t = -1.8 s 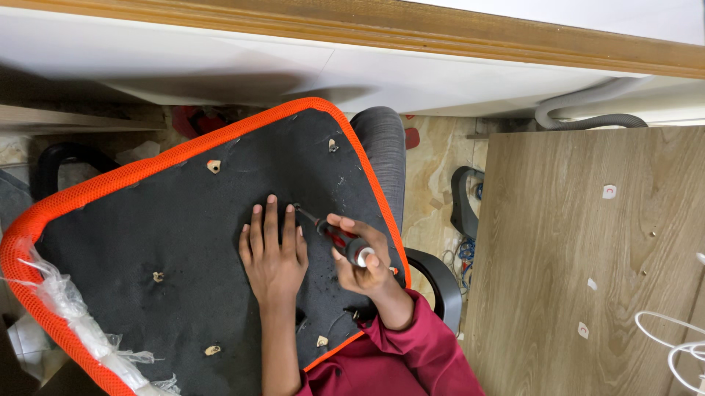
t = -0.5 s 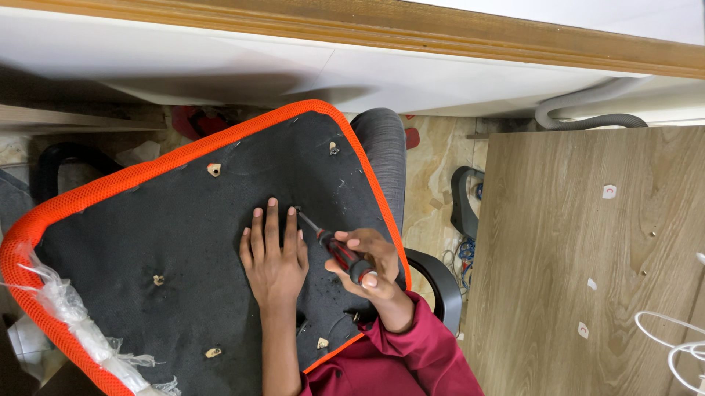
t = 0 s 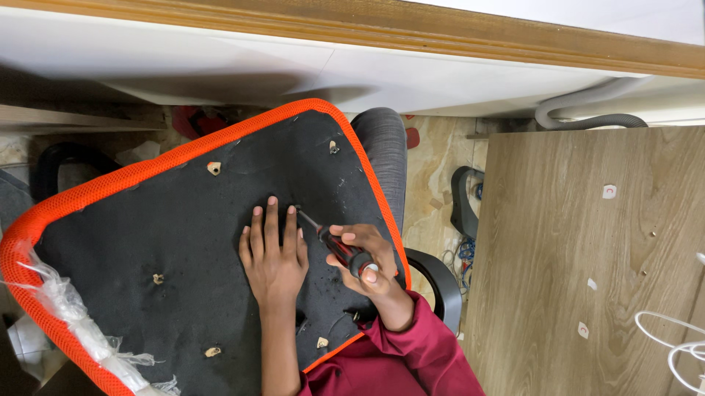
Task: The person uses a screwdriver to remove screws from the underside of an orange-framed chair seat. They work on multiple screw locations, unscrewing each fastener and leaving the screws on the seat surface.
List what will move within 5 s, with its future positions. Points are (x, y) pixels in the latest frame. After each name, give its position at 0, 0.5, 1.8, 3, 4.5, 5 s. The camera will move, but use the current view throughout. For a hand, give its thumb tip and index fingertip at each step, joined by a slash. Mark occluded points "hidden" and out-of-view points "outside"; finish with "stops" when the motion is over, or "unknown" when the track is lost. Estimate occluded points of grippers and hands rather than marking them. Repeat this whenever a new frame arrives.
right hand: (326, 256)/(361, 271) (325, 262)/(357, 268) (329, 246)/(357, 270) (331, 255)/(347, 229) (333, 248)/(377, 255) (332, 251)/(369, 261)

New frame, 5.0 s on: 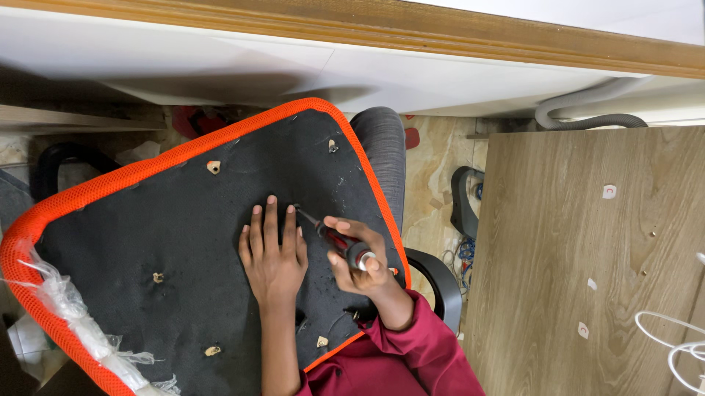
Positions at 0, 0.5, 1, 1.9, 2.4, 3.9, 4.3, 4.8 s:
right hand: (333, 252)/(370, 262) (330, 253)/(365, 258) (329, 243)/(374, 258) (322, 259)/(368, 267) (321, 268)/(356, 274) (323, 273)/(369, 269) (338, 270)/(381, 278) (340, 239)/(374, 241)

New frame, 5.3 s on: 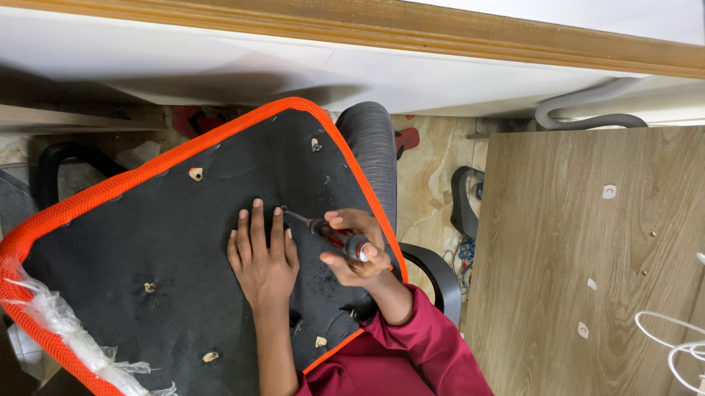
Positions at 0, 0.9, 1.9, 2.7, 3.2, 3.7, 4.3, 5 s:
red and black screwdriver: (334, 235) (315, 209) (374, 210) (369, 227) (360, 231) (358, 237) (356, 235) (325, 242)
orange-edged chair seat with black underside: (201, 260) (178, 241) (204, 234) stops
small black screw: (283, 209) hidden (302, 185) (300, 190) (301, 192) (301, 192) (299, 191) (295, 190)
left hand: (285, 229)/(277, 211) (255, 187)/(252, 167) (310, 199)/(290, 179) (301, 214)/(294, 189) (301, 212)/(299, 187) (302, 212)/(295, 186) (300, 213)/(294, 186) (299, 212)/(289, 188)
right hand: (322, 255)/(369, 248) (315, 237)/(340, 218) (382, 237)/(429, 215) (377, 253)/(418, 240) (365, 260)/(403, 249) (359, 266)/(397, 259) (356, 272)/(395, 262) (317, 276)/(340, 286)

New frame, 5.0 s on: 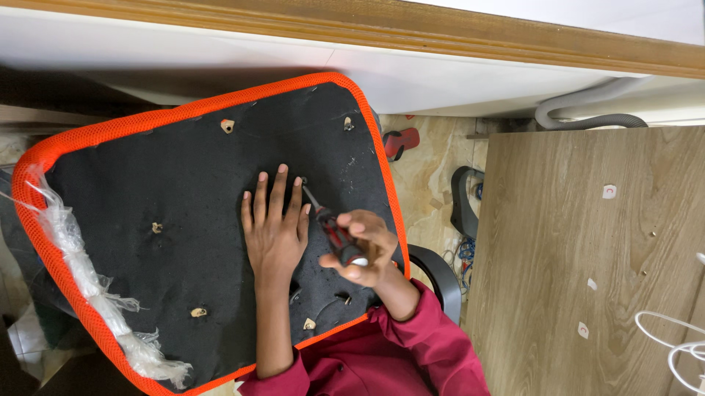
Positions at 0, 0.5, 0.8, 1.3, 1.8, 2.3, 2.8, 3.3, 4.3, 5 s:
red and black screwdriver: (333, 231) (315, 242) (321, 246) (331, 229) (348, 216) (348, 217) (342, 213) (337, 217) (345, 212) (336, 219)
left hand: (307, 204)/(297, 181) (303, 210)/(296, 182) (288, 225)/(290, 208) (268, 231)/(272, 219) (268, 231)/(272, 220) (269, 231)/(274, 220) (264, 231)/(269, 221) (237, 233)/(243, 220) (326, 339)/(291, 284) (310, 238)/(306, 224)
right hand: (324, 265)/(347, 273) (316, 273)/(309, 227) (304, 266)/(332, 298) (335, 249)/(336, 211) (369, 233)/(362, 209) (344, 226)/(383, 246) (339, 234)/(373, 242) (323, 228)/(364, 248) (347, 232)/(383, 232) (324, 243)/(370, 248)

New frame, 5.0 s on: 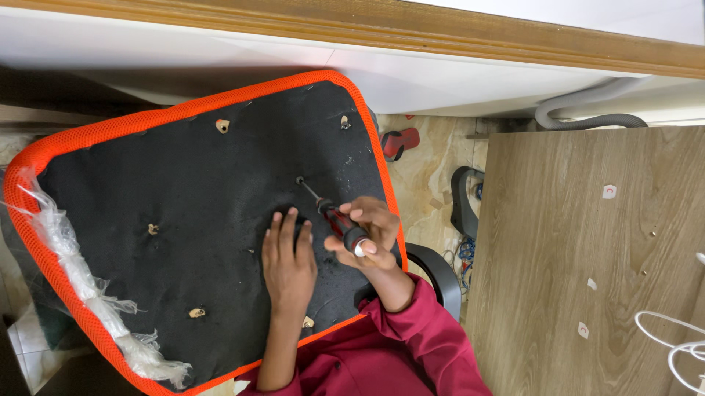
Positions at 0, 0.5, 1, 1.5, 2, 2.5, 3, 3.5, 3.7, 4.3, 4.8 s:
left hand: (310, 238)/(306, 224) (290, 238)/(287, 227) (280, 234)/(271, 226) stops
right hand: (324, 243)/(371, 248) (332, 230)/(369, 241) (337, 237)/(363, 243) (331, 236)/(368, 242) (332, 240)/(373, 240) (335, 233)/(372, 238) (332, 237)/(369, 240) (353, 224)/(376, 226) (327, 257)/(366, 256) (332, 230)/(365, 242) (333, 245)/(373, 244)

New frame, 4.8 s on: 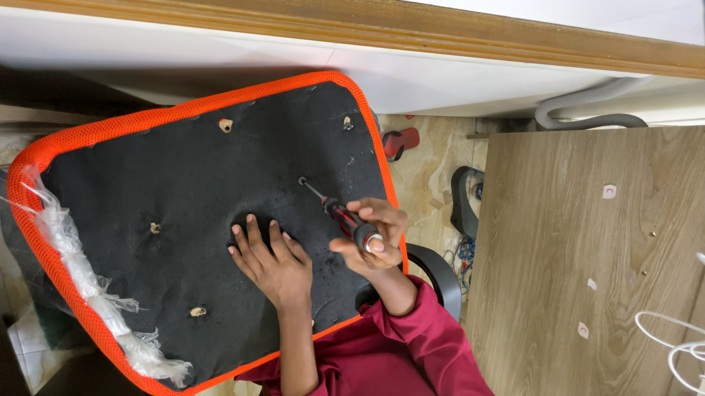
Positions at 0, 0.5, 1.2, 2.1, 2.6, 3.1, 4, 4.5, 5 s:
right hand: (333, 246)/(373, 245) (343, 239)/(373, 242) (335, 247)/(369, 251) (345, 244)/(369, 246) (338, 251)/(372, 253) (332, 246)/(360, 255) (340, 238)/(384, 241) (342, 232)/(386, 234) (345, 235)/(380, 239)

